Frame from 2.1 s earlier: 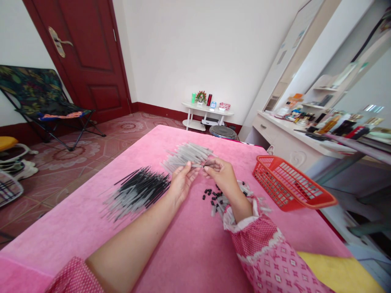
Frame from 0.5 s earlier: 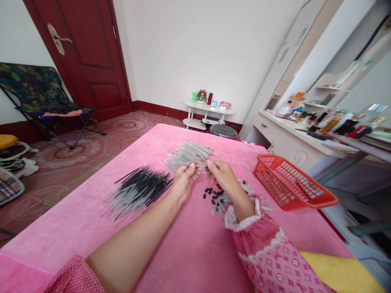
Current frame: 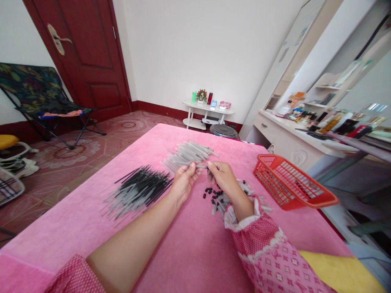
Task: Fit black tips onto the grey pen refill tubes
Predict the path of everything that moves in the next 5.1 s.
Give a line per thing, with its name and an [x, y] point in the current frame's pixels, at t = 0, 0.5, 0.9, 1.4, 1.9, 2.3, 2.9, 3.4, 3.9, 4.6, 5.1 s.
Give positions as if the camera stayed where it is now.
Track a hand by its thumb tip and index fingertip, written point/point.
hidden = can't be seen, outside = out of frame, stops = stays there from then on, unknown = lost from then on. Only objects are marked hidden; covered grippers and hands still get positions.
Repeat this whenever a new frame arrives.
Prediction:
grey pen tube: [196, 165] [196, 166] [195, 166] [196, 167] [192, 165] [192, 165] [205, 166] [212, 168] [212, 168] [207, 171] [196, 186]
small black pen tip: hidden hidden [204, 167] [199, 172] [194, 177] [192, 178] hidden hidden hidden [193, 179] [182, 182]
left hand: [196, 164]/[197, 163] [197, 165]/[198, 164] [194, 162]/[195, 163] [198, 165]/[199, 165] [194, 162]/[198, 159] [194, 162]/[197, 160] [203, 167]/[209, 172] [207, 170]/[212, 176] [207, 170]/[210, 179] [195, 161]/[205, 165] [175, 158]/[191, 158]
right hand: [207, 162]/[208, 175] [206, 164]/[206, 172] [207, 168]/[209, 172] [207, 169]/[210, 175] [215, 205]/[208, 200] [217, 210]/[210, 209] [225, 159]/[224, 158] [223, 160]/[224, 158] [220, 162]/[220, 162] [220, 160]/[220, 162] [211, 190]/[210, 192]

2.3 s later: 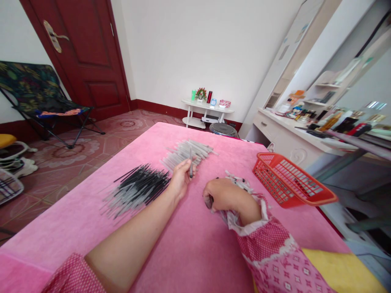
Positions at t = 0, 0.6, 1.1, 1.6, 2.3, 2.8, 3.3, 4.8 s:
grey pen tube: [191, 164] [204, 164] [211, 166] [211, 167] [207, 169] [195, 184] [235, 153] hidden
small black pen tip: [191, 177] hidden hidden hidden [193, 178] [182, 180] [226, 142] hidden
left hand: [193, 160]/[197, 158] [203, 166]/[208, 170] [207, 168]/[212, 174] [206, 168]/[209, 177] [194, 159]/[205, 164] [174, 156]/[190, 156] [179, 156]/[194, 159] [185, 156]/[196, 160]
right hand: [216, 208]/[209, 207] [224, 158]/[223, 156] [222, 158]/[223, 157] [219, 160]/[219, 160] [219, 159]/[220, 160] [211, 188]/[209, 190] [246, 165]/[244, 166] unknown

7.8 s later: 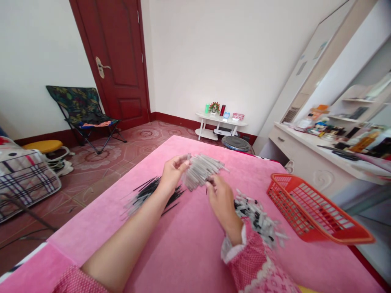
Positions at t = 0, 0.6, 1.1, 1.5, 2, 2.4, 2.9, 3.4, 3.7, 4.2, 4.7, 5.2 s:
grey pen tube: [183, 160] [201, 180] [201, 179] [202, 180] [206, 184] stops
thin black pen refill: [207, 187] [225, 172] hidden hidden hidden hidden hidden hidden hidden hidden hidden hidden
small black pen tip: hidden hidden [220, 193] [220, 191] [217, 183] [216, 184] [215, 184] [213, 183] [213, 184] [215, 185] stops
left hand: [191, 162]/[191, 157] [207, 183]/[211, 179] [206, 181]/[208, 176] [207, 183]/[210, 178] [206, 185]/[212, 182] [205, 187]/[213, 184] [205, 187]/[213, 184] [206, 185]/[213, 182] [206, 186]/[213, 183] stops
right hand: [209, 185]/[205, 182] [236, 169]/[235, 169] [223, 185]/[219, 183] [222, 191]/[220, 189] [220, 185]/[216, 182] [219, 187]/[214, 184] [218, 185]/[213, 183] [217, 181]/[216, 184] [217, 182]/[217, 187] [217, 181]/[219, 192] [215, 182]/[218, 190] [219, 179]/[219, 194]

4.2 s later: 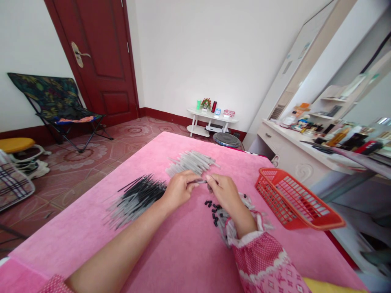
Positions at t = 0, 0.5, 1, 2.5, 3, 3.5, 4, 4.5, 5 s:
grey pen tube: [196, 181] [196, 182] [197, 183] [183, 176] [186, 176] [185, 174] [190, 176] stops
small black pen tip: [205, 181] [206, 182] [207, 183] [173, 161] [172, 163] [171, 164] [172, 168] [174, 167] [176, 166]
left hand: [198, 184]/[205, 181] [198, 183]/[205, 181] [198, 184]/[206, 181] [180, 167]/[180, 166] [181, 167]/[181, 166] [182, 167]/[182, 167] [185, 170]/[183, 170] [188, 172]/[183, 170] [189, 173]/[186, 171]
right hand: [207, 177]/[209, 188] [205, 178]/[208, 186] [209, 175]/[210, 191] [226, 208]/[219, 204] [203, 191]/[203, 188] [203, 188]/[202, 187] [205, 186]/[203, 184] [204, 188]/[204, 188] [202, 190]/[206, 196]

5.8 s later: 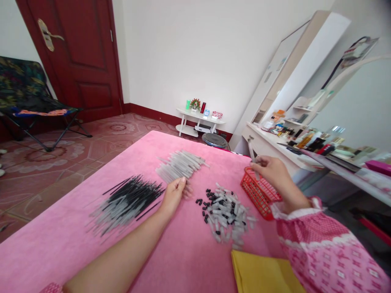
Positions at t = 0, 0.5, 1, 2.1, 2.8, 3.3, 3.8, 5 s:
grey pen tube: hidden hidden hidden [144, 158] [179, 175] [180, 177] stops
thin black pen refill: [148, 211] [148, 211] [148, 211] [152, 214] [204, 166] [197, 170] [191, 172] hidden
left hand: [187, 178]/[190, 184] [187, 178]/[190, 187] [174, 174]/[179, 187] [145, 151]/[150, 156] [180, 172]/[182, 173] [181, 175]/[182, 175] [180, 176]/[181, 177] [184, 175]/[186, 177]
right hand: [250, 165]/[250, 167] [243, 170]/[243, 171] [179, 178]/[182, 179] [162, 207]/[157, 208] [203, 166]/[203, 165] [196, 172]/[195, 170] [199, 178]/[196, 172] [196, 180]/[196, 177]

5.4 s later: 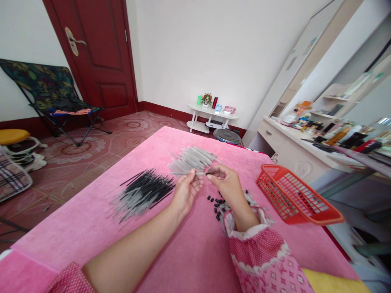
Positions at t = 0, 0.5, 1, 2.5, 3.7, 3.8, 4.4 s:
grey pen tube: [190, 173] [191, 174] [196, 176] [197, 177] [209, 182] stops
small black pen tip: [206, 173] [206, 174] [208, 177] [208, 179] [197, 189] stops
translucent pen cap: hidden hidden hidden hidden hidden [228, 182] [228, 171]
left hand: [196, 171]/[198, 172] [197, 172]/[199, 174] [200, 174]/[200, 174] [202, 174]/[202, 177] [212, 186]/[214, 185] stops
right hand: [208, 176]/[208, 173] [208, 176]/[208, 173] [209, 170]/[208, 183] [212, 174]/[214, 185] [231, 184]/[228, 179] [231, 182]/[227, 180] [229, 170]/[230, 168]

